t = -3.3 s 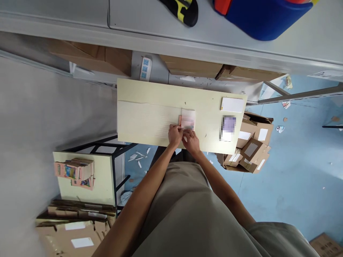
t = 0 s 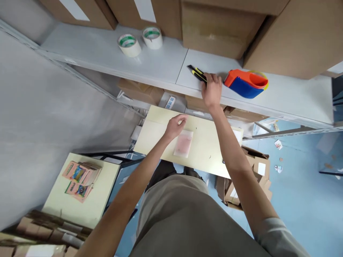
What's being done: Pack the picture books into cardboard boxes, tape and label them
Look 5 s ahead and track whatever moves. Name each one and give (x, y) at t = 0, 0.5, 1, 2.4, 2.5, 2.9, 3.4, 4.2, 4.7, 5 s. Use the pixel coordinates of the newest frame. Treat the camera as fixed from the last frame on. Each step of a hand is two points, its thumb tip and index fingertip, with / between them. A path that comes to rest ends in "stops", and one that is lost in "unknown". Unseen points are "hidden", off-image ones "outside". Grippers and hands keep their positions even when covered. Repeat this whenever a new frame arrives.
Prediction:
pink picture book: (183, 144) (183, 145) (183, 144) (183, 144) (183, 144) (183, 144) (183, 144) (184, 144) (192, 143) (197, 140)
small translucent bubble wrap piece: hidden hidden hidden (185, 144) (185, 144) (181, 143) (175, 143) (185, 142) (193, 141) (198, 140)
yellow and black utility knife: (199, 74) (191, 147) (181, 137) (170, 165) (172, 165) (187, 147) (202, 77) stops
left hand: (184, 121)/(187, 118) (180, 147)/(180, 138) (171, 145)/(178, 134) (172, 148)/(180, 134) (173, 147)/(181, 134) (174, 148)/(179, 141) (193, 116)/(198, 111) (180, 147)/(180, 144) (190, 148)/(188, 146) (191, 141)/(192, 140)
right hand: (202, 80)/(201, 73) (189, 151)/(193, 148) (177, 140)/(184, 136) (170, 170)/(173, 163) (170, 171)/(174, 163) (183, 152)/(190, 143) (205, 83)/(209, 77) (189, 146)/(191, 144) (192, 146)/(194, 147) (200, 144)/(198, 141)

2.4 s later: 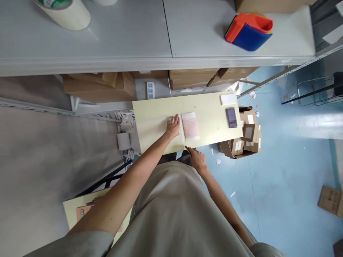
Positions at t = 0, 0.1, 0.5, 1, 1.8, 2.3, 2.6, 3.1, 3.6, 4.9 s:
pink picture book: (190, 127) (190, 127) (190, 127) (190, 127) (190, 127) (198, 122) (208, 116) (203, 116) (192, 123) (151, 116)
long translucent bubble wrap sheet: (158, 133) (158, 134) (158, 133) (158, 133) (158, 133) (158, 133) (158, 133) (158, 133) (158, 133) (127, 140)
small translucent bubble wrap piece: (190, 126) (190, 126) (190, 126) (203, 126) (193, 124) (200, 119) (213, 114) (206, 116) (193, 122) (152, 115)
yellow and black utility knife: (189, 151) (192, 150) (204, 126) (200, 35) (202, 33) stops
left hand: (181, 135)/(182, 119) (181, 134)/(182, 118) (185, 134)/(186, 125) (211, 88)/(214, 82) (188, 131)/(186, 129) (199, 127)/(195, 126) (205, 119)/(201, 118) (205, 118)/(201, 123) (195, 127)/(187, 121) (134, 132)/(134, 128)
right hand: (192, 155)/(190, 147) (194, 155)/(192, 147) (204, 132)/(206, 120) (206, 43)/(207, 34) (196, 126)/(196, 123) (201, 124)/(202, 125) (216, 117)/(209, 116) (210, 118)/(205, 114) (197, 119)/(193, 124) (161, 114)/(161, 114)

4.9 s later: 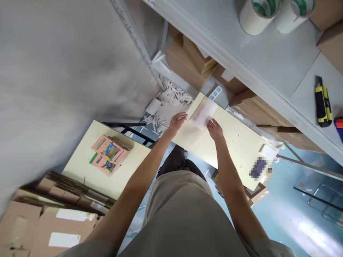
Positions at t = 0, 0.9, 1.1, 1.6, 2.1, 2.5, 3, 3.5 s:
brown cardboard box with white labels: (63, 232) (63, 232) (63, 232) (63, 232) (63, 232) (50, 241) outside (62, 240)
left hand: (187, 118)/(187, 114) (121, 230)/(126, 210) (105, 240)/(111, 222) (94, 240)/(83, 236) (90, 242)/(81, 235) (85, 249)/(72, 244) outside outside
right hand: (212, 120)/(211, 119) (157, 186)/(153, 186) (132, 208)/(129, 207) (101, 227)/(104, 224) (95, 231)/(92, 234) (83, 239)/(84, 240) outside (95, 244)/(100, 234)

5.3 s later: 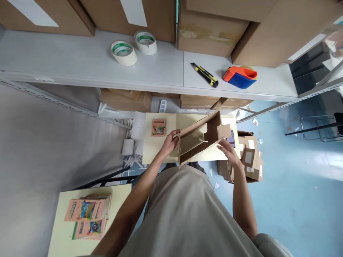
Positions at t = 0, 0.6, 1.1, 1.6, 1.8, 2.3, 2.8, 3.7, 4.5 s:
brown cardboard box with white labels: (199, 138) (197, 134) (198, 130) (201, 128) (202, 131) (202, 131) (201, 132) (202, 132) (202, 129)
left hand: (180, 135)/(183, 132) (176, 143)/(175, 143) unknown
right hand: (218, 145)/(216, 142) (229, 127)/(222, 126) (227, 131)/(223, 124) (225, 130)/(222, 132) (225, 129)/(222, 135) (219, 128)/(222, 133) (220, 128)/(222, 131) (223, 131)/(221, 123) (225, 129)/(220, 128)

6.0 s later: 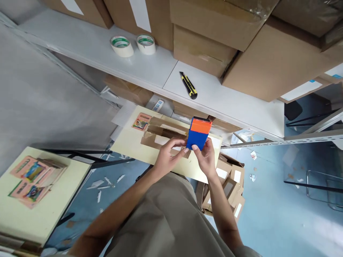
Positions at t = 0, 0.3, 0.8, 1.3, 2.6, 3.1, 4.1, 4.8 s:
brown cardboard box with white labels: (165, 136) (165, 136) (165, 136) (165, 136) (157, 134) (152, 132) (161, 137) (172, 141)
orange and blue tape dispenser: (198, 134) (184, 140) (151, 147) (138, 142) (128, 118) (126, 120) (175, 138) (187, 145)
left hand: (187, 148)/(185, 145) (174, 153)/(175, 152) (128, 128)/(139, 135) (125, 127)/(132, 135) (151, 131)/(152, 134) (152, 140)/(155, 130) (153, 140)/(151, 132) (157, 133)/(158, 135)
right hand: (194, 145)/(198, 141) (176, 148)/(182, 143) (150, 158)/(157, 152) (132, 146)/(149, 150) (119, 117)/(144, 129) (115, 120)/(142, 132) (166, 139)/(184, 144) (180, 144)/(191, 150)

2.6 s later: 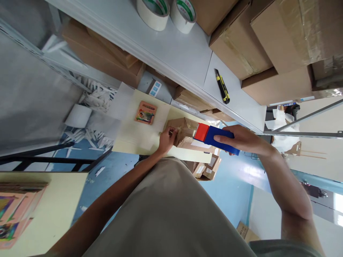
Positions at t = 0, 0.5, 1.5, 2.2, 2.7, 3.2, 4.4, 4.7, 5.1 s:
brown cardboard box with white labels: (185, 133) (188, 133) (196, 137) (205, 140) (202, 139) (201, 140) (217, 143) (217, 143) (208, 139)
orange and blue tape dispenser: (215, 137) (215, 140) (215, 141) (214, 142) (236, 146) (225, 147) (249, 105) (239, 100) (240, 101)
left hand: (177, 129)/(176, 131) (189, 141)/(191, 131) (184, 139)/(183, 132) (192, 134)/(187, 134) (187, 133)/(183, 143) (189, 135)/(184, 143) (248, 128)/(259, 117) (238, 129)/(244, 116) (190, 136)/(182, 131)
right hand: (212, 138)/(223, 145) (211, 142)/(223, 147) (210, 142)/(220, 144) (211, 143)/(217, 145) (237, 149)/(239, 149) (224, 148)/(227, 149) (247, 116)/(250, 108) (239, 108)/(245, 97) (217, 140)/(217, 138)

